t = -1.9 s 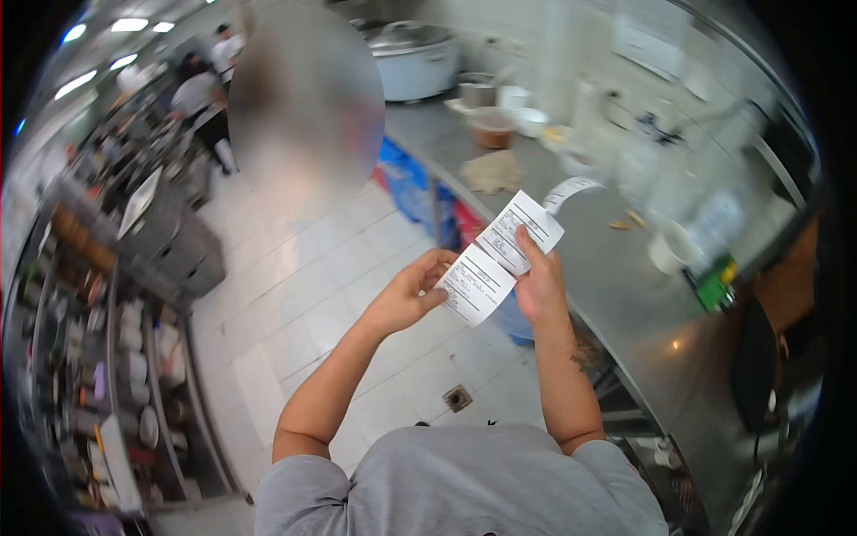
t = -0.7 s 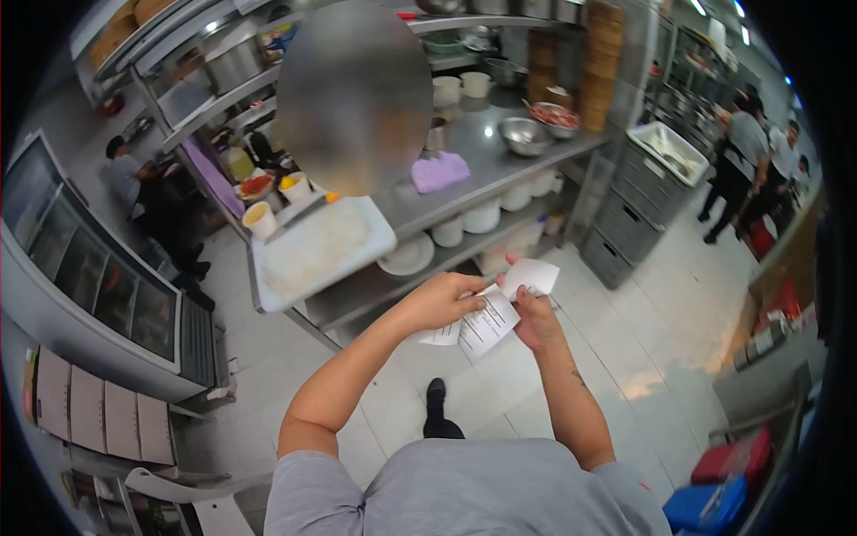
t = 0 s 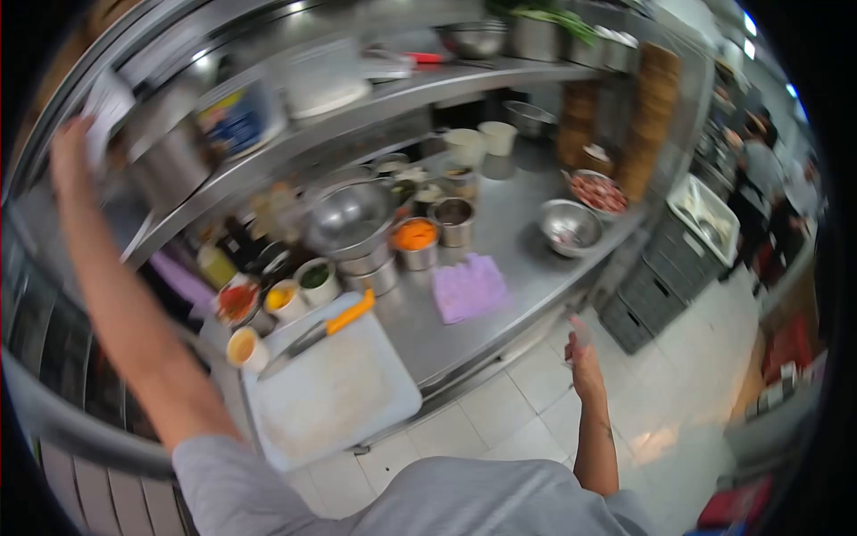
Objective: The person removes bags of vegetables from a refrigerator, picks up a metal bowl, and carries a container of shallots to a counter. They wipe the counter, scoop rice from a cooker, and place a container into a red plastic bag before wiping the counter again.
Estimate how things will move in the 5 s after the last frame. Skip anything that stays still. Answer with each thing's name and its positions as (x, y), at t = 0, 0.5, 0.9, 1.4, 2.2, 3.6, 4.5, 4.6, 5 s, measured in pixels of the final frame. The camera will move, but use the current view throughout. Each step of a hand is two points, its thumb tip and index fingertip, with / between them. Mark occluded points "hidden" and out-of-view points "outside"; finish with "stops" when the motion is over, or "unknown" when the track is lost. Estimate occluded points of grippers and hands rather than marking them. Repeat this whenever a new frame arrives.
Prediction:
white printed order ticket: (501, 356) (559, 252) (584, 192) (745, 275) hidden hidden (774, 288) (776, 298) (774, 355)
white printed order ticket: (107, 105) (117, 136) hidden hidden hidden hidden hidden hidden hidden
white printed order ticket: (576, 335) (688, 371) (749, 338) (768, 285) (749, 198) hidden hidden hidden hidden
left hand: (87, 115)/(80, 120) (120, 96)/(121, 96) (601, 141)/(593, 147) (758, 268)/(754, 262) (744, 200)/(748, 187) unknown
right hand: (582, 348)/(572, 322) (697, 360)/(696, 346) (753, 337)/(753, 331) (771, 286)/(771, 282) (749, 220)/(746, 218) unknown

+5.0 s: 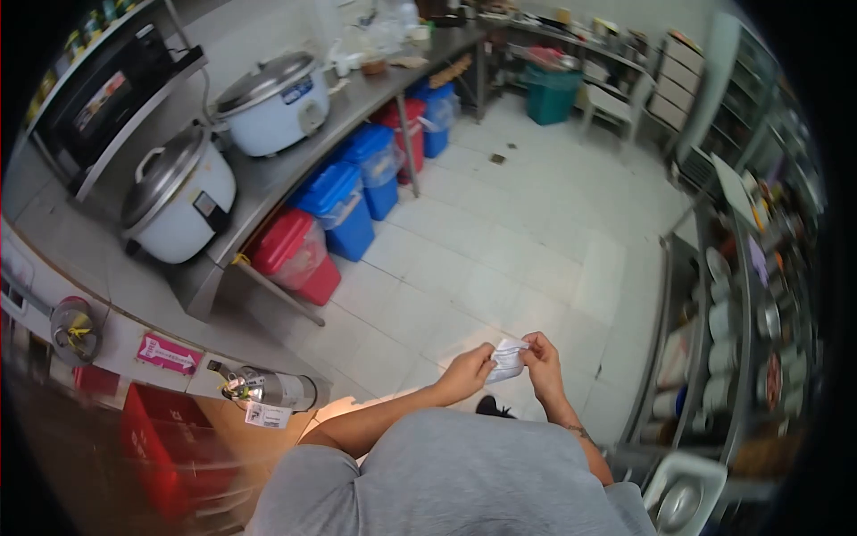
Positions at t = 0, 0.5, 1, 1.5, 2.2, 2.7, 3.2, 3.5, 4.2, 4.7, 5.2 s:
white printed order ticket: (506, 359) (400, 183) (309, 63) (269, 47) hidden hidden (355, 46) (417, 43) (509, 53) (546, 62) (537, 4)
large steel rice cooker lid: (265, 80) (265, 80) (265, 80) (265, 86) (260, 77) (266, 85) (287, 65) stops
left hand: (492, 363)/(488, 359) (376, 234)/(377, 232) (313, 122)/(313, 121) (256, 102)/(255, 100) (269, 101)/(268, 97) (244, 99)/(240, 101) (388, 11)/(393, 11) (448, 2)/(449, 1) outside outside (532, 3)/(532, 1)
right hand: (521, 351)/(521, 346) (387, 164)/(384, 168) (292, 56)/(286, 55) (258, 63)/(250, 65) (252, 54)/(245, 53) (256, 58)/(249, 59) (346, 44)/(341, 41) (501, 99)/(502, 102) (525, 90)/(523, 92) (551, 60)/(551, 60) (540, 6)/(542, 3)

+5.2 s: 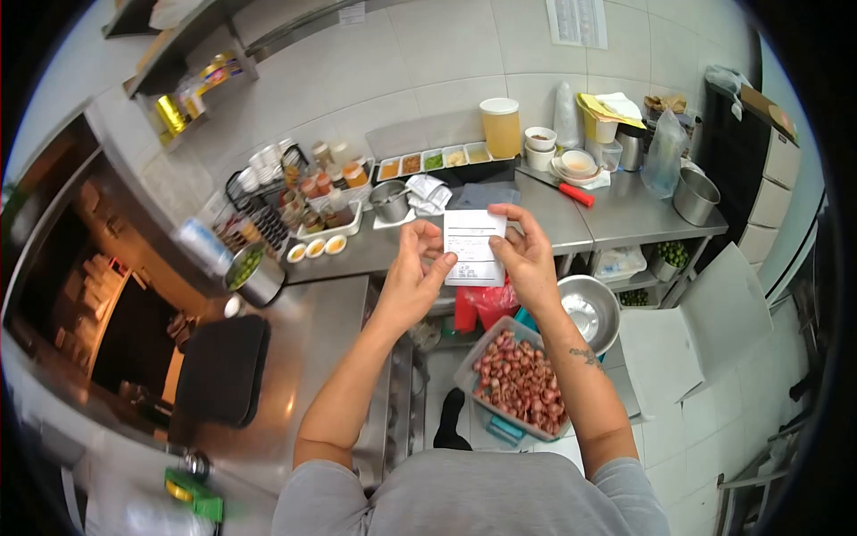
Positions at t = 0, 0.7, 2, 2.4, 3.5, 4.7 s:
white printed order ticket: (474, 248) (326, 33) hidden (431, 246) outside outside
left hand: (447, 252)/(434, 230) (315, 38)/(315, 32) (428, 45)/(433, 35) (444, 279)/(448, 257) outside outside
right hand: (494, 243)/(493, 213) (481, 219)/(483, 220) (486, 222)/(489, 225) (448, 242)/(440, 245) outside outside

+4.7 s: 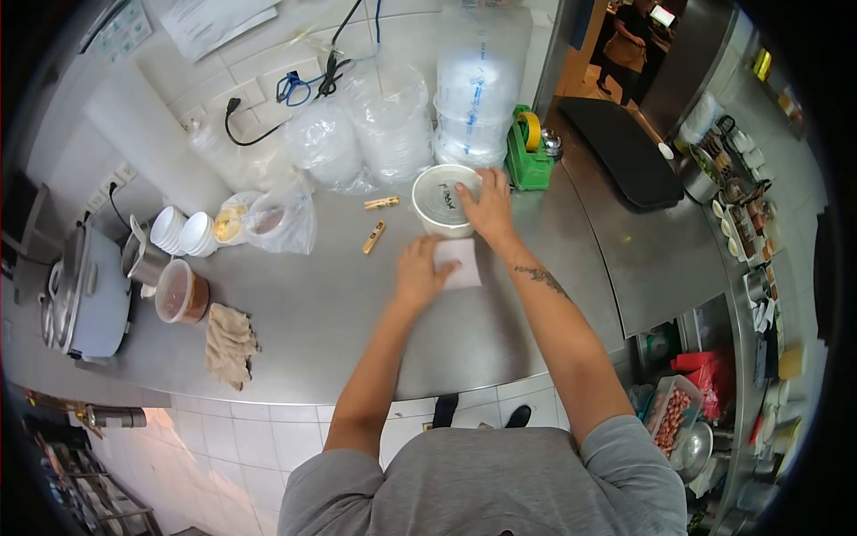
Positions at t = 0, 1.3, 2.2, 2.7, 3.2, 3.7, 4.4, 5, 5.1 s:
white printed order ticket: (458, 264) (432, 231) (422, 234) stops
left hand: (452, 262)/(440, 239) (414, 210)/(419, 197) (432, 252)/(430, 228) (305, 233)/(305, 225) (265, 255)/(255, 251) (701, 367)/(701, 364) (707, 392)/(705, 389) (707, 386)/(705, 382) (708, 385)/(706, 381)
right hand: (458, 190)/(473, 169) (446, 204)/(454, 181) (445, 211)/(467, 175) (502, 191)/(490, 197) (650, 344)/(640, 340) (666, 446)/(660, 445) (688, 438)/(683, 439) (689, 429)/(685, 430) (688, 428)/(684, 429)

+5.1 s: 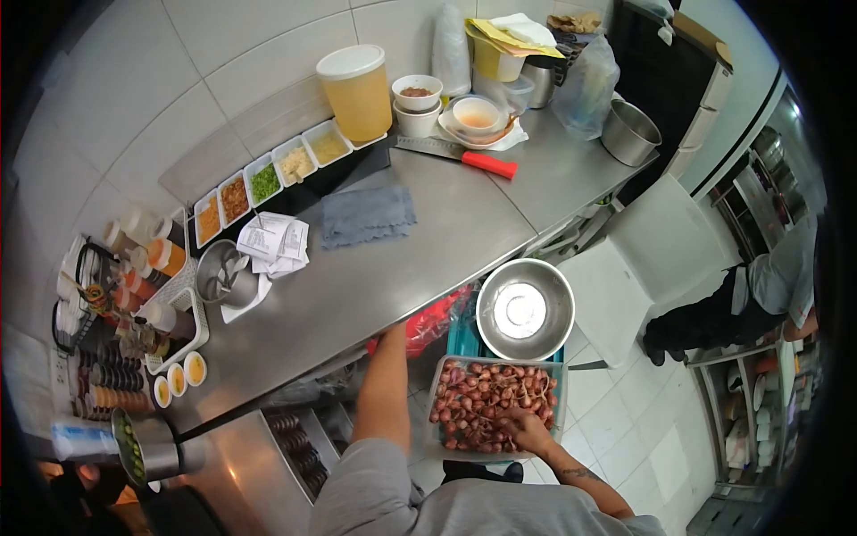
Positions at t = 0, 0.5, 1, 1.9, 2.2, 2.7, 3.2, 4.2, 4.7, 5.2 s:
red plastic bag: hidden (451, 361) (518, 503) outside outside outside outside outside stops
left hand: (412, 299)/(406, 301) (464, 371)/(462, 370) outside outside unknown
right hand: (504, 423)/(502, 418) (499, 409)/(492, 395) (547, 478)/(549, 471) outside outside outside outside outside outside outside

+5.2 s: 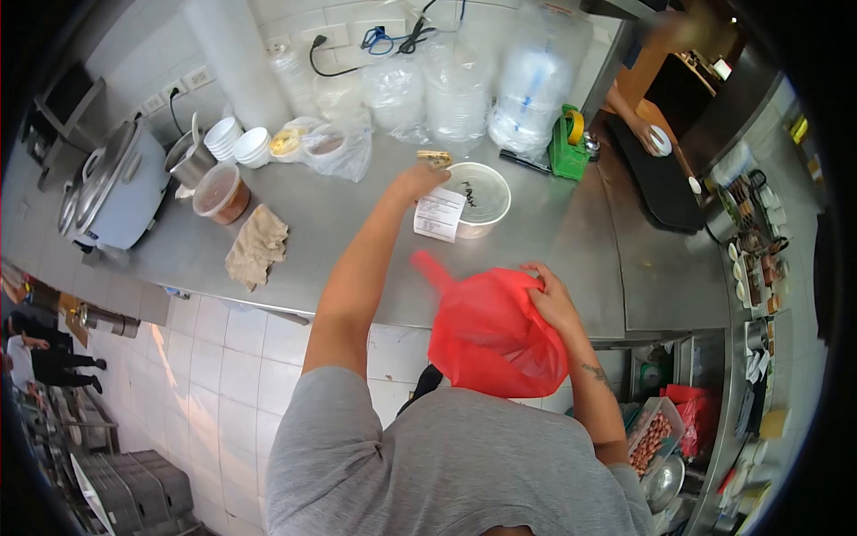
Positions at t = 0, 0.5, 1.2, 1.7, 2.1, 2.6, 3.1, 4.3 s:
white printed order ticket: (439, 214) (429, 217) (393, 180) stops
white round takeout container with marked lid: (475, 198) (475, 198) (475, 198) (475, 198) (479, 196) (487, 210) (423, 131) (468, 161)
red plastic bag: (495, 332) (465, 304) (481, 299) (503, 317) (485, 344) (529, 353) (422, 284) (466, 161)
left hand: (447, 179)/(437, 183) (437, 197)/(425, 188) (364, 152)/(359, 150) (480, 266)/(475, 261) (452, 200)/(447, 202) (455, 205)/(446, 205) (360, 146)/(369, 137) (448, 171)/(443, 167)
right hand: (530, 290)/(526, 265) (490, 241)/(475, 213) (520, 238)/(505, 213) (569, 274)/(551, 271) (546, 318)/(531, 315) (491, 359)/(469, 348) (449, 189)/(437, 184) (508, 270)/(512, 255)

